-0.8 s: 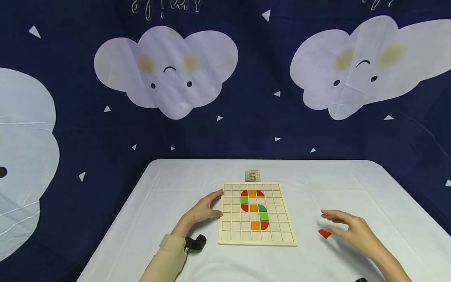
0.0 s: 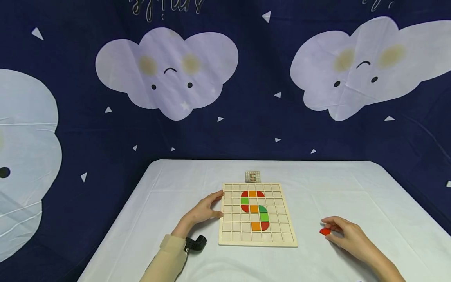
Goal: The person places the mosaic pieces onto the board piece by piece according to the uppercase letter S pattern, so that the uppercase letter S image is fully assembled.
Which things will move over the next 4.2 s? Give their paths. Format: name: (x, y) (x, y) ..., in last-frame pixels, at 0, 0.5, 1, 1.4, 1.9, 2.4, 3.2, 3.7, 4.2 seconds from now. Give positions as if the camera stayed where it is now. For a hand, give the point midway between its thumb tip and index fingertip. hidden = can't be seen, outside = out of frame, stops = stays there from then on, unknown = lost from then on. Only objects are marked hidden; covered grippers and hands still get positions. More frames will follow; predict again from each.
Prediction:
red quarter-circle mosaic piece: (325, 231) (325, 230) (325, 228) (324, 227) (312, 206) (265, 206) (246, 223) stops
right hand: (324, 229) (326, 227) (322, 228) (322, 228) (312, 207) (264, 208) (243, 223) stops

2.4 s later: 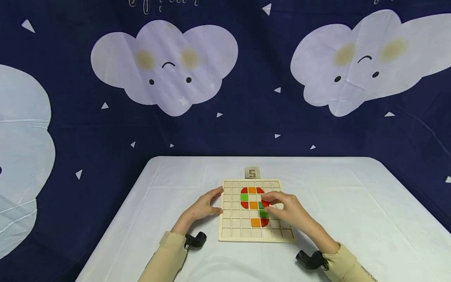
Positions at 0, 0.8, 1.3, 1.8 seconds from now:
red quarter-circle mosaic piece: (265, 203) (246, 219) stops
right hand: (264, 204) (243, 220) stops

